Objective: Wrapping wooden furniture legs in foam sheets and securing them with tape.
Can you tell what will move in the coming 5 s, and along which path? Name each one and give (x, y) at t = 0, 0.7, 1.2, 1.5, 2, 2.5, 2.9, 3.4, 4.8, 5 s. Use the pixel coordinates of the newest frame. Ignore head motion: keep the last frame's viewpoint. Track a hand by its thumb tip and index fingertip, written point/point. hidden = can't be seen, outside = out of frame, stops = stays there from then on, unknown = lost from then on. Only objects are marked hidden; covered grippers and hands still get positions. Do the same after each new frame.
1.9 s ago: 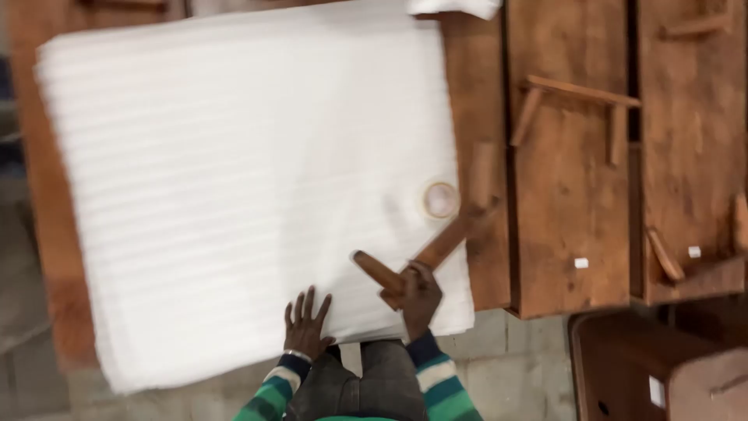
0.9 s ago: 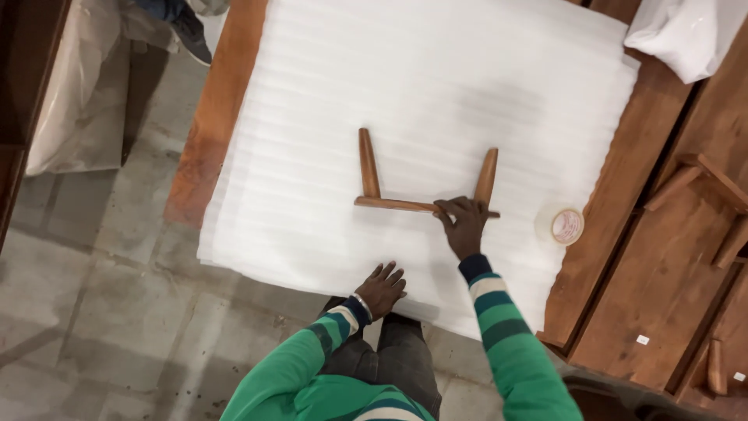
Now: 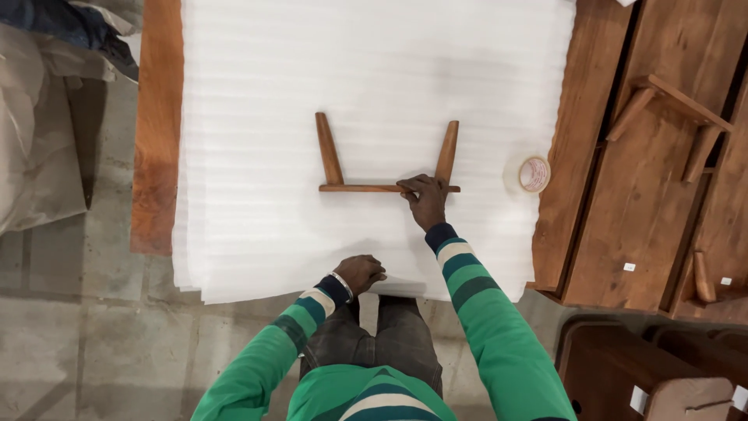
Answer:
wooden leg frame: (389, 188) (488, 129) (488, 129) (488, 129) (488, 129) (488, 129) (488, 129) hidden hidden hidden
wooden leg frame: (686, 104) (686, 104) (686, 104) (686, 104) (695, 110) (708, 99) (445, 90) (392, 102) stops
roll of clear tape: (529, 174) (541, 179) (596, 174) (565, 227) stops
white foam sheet: (368, 134) (385, 125) (376, 115) (365, 109) (380, 109) (362, 97) (362, 97) (362, 97) (362, 97) (351, 95)
left hand: (384, 276)/(381, 272) (398, 275)/(391, 272) (384, 110)/(372, 114) (340, 105)/(326, 107) (349, 122)/(340, 124) (364, 148)/(347, 125) (413, 194)/(401, 171) (325, 167)/(315, 159) (297, 110)/(295, 105) (295, 111)/(292, 102)
right hand: (403, 193)/(399, 185) (497, 185)/(525, 166) (573, 192)/(593, 183) (537, 242)/(547, 232) (605, 124)/(630, 127) (649, 151)/(692, 146) (500, 131)/(489, 132) (445, 130)/(445, 137) (466, 124)/(482, 111) (532, 87)/(565, 80)

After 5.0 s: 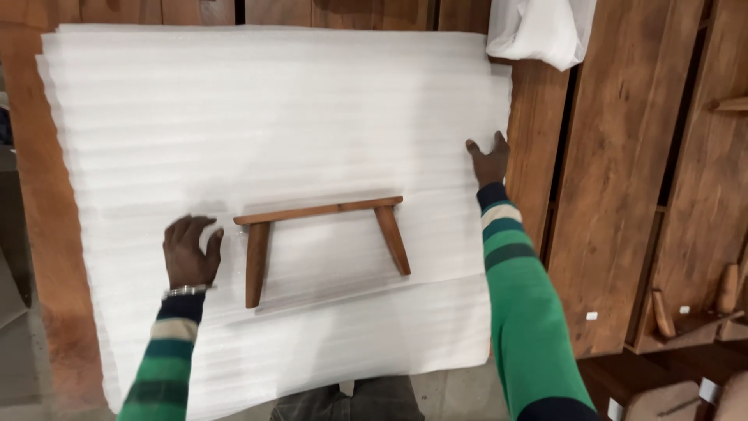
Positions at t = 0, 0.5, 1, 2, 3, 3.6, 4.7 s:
white foam sheet: (280, 181) (285, 168) (306, 165) (327, 252) (328, 237) (321, 241) (306, 250)
left hand: (219, 230)/(213, 221) (245, 249)/(237, 240) (315, 184)/(294, 130) (351, 301)/(355, 293) (285, 274)/(294, 270) (256, 285)/(260, 297) (240, 285)/(233, 293)
right hand: (469, 139)/(500, 127) (476, 111)/(499, 99) (499, 237)/(509, 215) (365, 299)/(357, 278) (372, 284)/(364, 276) (241, 246)/(229, 208) (253, 298)/(224, 289)

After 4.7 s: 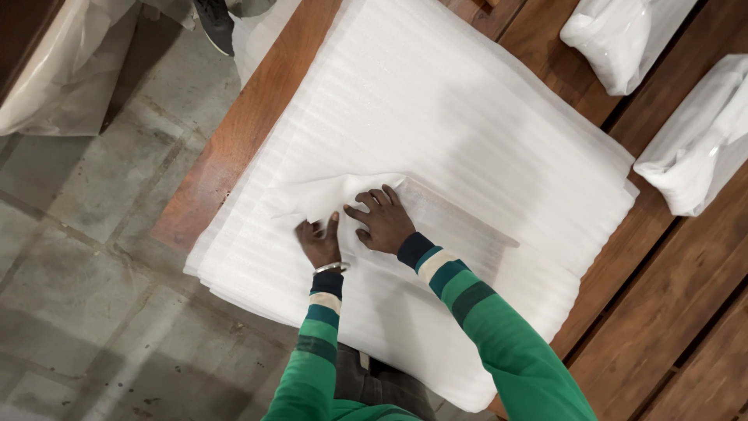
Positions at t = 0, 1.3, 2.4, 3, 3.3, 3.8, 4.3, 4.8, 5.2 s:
roll of clear tape: hidden (581, 361) (404, 229) (422, 234) (471, 255) (450, 251) stops
white foam sheet: (415, 228) (464, 238) (434, 233) (445, 233) (447, 236) (462, 237) (453, 237) (453, 242) (455, 245)
left hand: (341, 217)/(327, 219) (440, 254)/(424, 218) (367, 206)/(364, 211) (403, 220)/(399, 195) (411, 214)/(399, 184) (425, 208)/(413, 179) (494, 319)/(503, 306) (494, 309)/(500, 293) (494, 304)/(507, 290)
right hand: (360, 231)/(347, 208) (561, 367)/(573, 369) (386, 240)/(402, 233) (411, 245)/(425, 225) (459, 285)/(471, 270) (482, 323)/(504, 301) (500, 293)/(505, 288) (516, 284)/(514, 272) (511, 310)/(515, 295)

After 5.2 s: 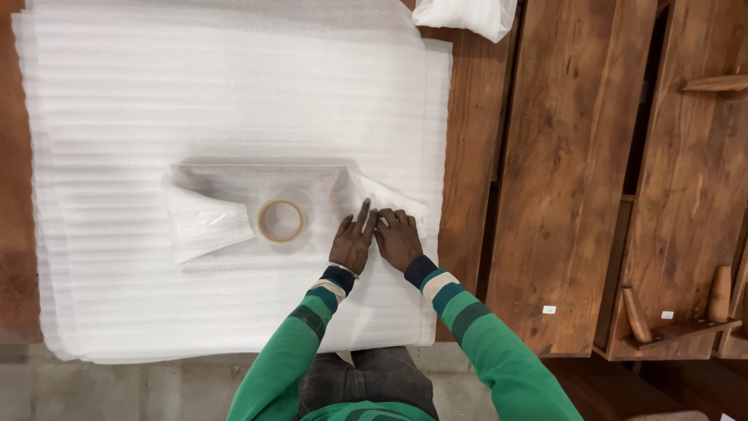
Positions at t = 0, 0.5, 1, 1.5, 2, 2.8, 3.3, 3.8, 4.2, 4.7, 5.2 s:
roll of clear tape: (280, 221) (280, 221) (280, 221) (280, 221) (264, 223) (335, 224) (353, 224) (352, 220) (357, 218) (371, 236) (429, 249)
white foam sheet: (275, 210) (267, 209) (261, 215) (259, 210) (260, 203) (255, 210) (251, 211) (254, 209) (253, 204) (259, 209) (252, 202)
left hand: (367, 236)/(369, 215) (360, 240)/(378, 221) (364, 236)/(369, 218) (362, 234)/(364, 213) (327, 235)/(325, 234) (293, 227)/(297, 243) (276, 233)/(284, 241) (278, 234)/(250, 204) (343, 237)/(340, 215) (356, 227)/(357, 226) (346, 237)/(352, 213)
right hand: (377, 233)/(372, 217) (387, 207)/(383, 188) (377, 234)/(370, 224) (383, 222)/(393, 206) (263, 241)/(262, 215) (314, 248)/(317, 240) (332, 234)/(337, 231) (332, 231)/(338, 228) (349, 238)/(349, 209) (360, 231)/(361, 228) (395, 244)/(395, 238)

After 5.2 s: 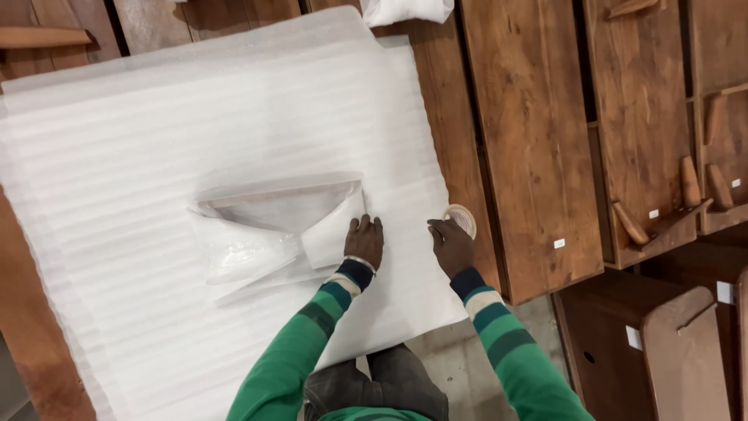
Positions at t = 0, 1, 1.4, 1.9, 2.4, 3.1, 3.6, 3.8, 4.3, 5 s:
white foam sheet: (283, 234) (324, 222) (446, 154) (546, 49) (548, 42) stops
wooden leg frame: (35, 37) (35, 37) (35, 37) (35, 37) (35, 37) (35, 37) outside outside (311, 265) (384, 283)
left hand: (378, 238)/(376, 215) (237, 233)/(233, 238) (349, 219)/(332, 204) (383, 273)/(358, 247) (381, 274)/(359, 248) (74, 89)/(33, 81) (6, 56)/outside outside (203, 329)/(222, 314) (199, 213)/(167, 198)
right hand: (429, 227)/(427, 222) (388, 233)/(397, 209) (484, 218)/(476, 209) (554, 98)/(544, 94) (376, 213)/(385, 186) (347, 204)/(357, 188) (343, 216)/(357, 197) (344, 217)/(357, 198) (283, 275)/(268, 253) (284, 230)/(275, 209)

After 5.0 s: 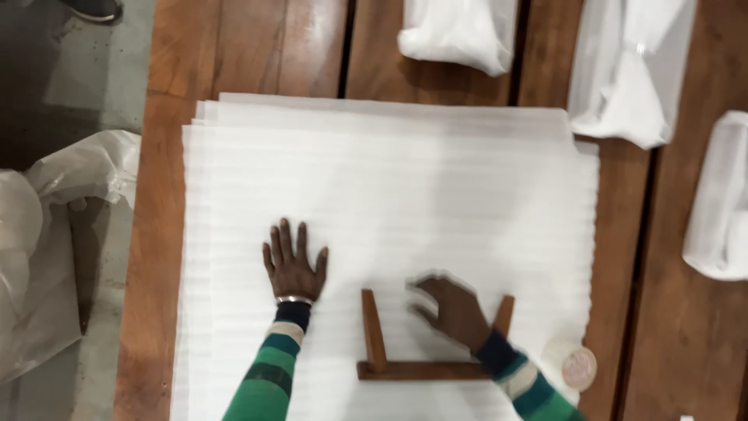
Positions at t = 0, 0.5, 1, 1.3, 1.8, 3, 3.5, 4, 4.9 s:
wooden leg frame: (427, 370) (427, 370) (427, 370) (427, 370) (427, 370) (402, 315) (406, 328) (410, 339) (331, 298)
wooden leg frame: hidden hidden outside outside (432, 193) (426, 185) stops
white foam sheet: (386, 275) (386, 275) (386, 275) (386, 275) (386, 275) (386, 275) (386, 275) (392, 272) (361, 248)
left hand: (324, 248)/(300, 223) (334, 262)/(310, 237) (331, 261)/(307, 236) (328, 264)/(304, 238) (321, 260)/(296, 235) outside/(418, 414) outside/(423, 414) outside/(419, 419) (425, 303)/(424, 296)
right hand: (411, 306)/(410, 282) outside outside (339, 24)/(354, 25) (483, 278)/(471, 278) (435, 361)/(424, 350) (436, 367)/(425, 355) (438, 365)/(427, 355) (446, 302)/(450, 288)

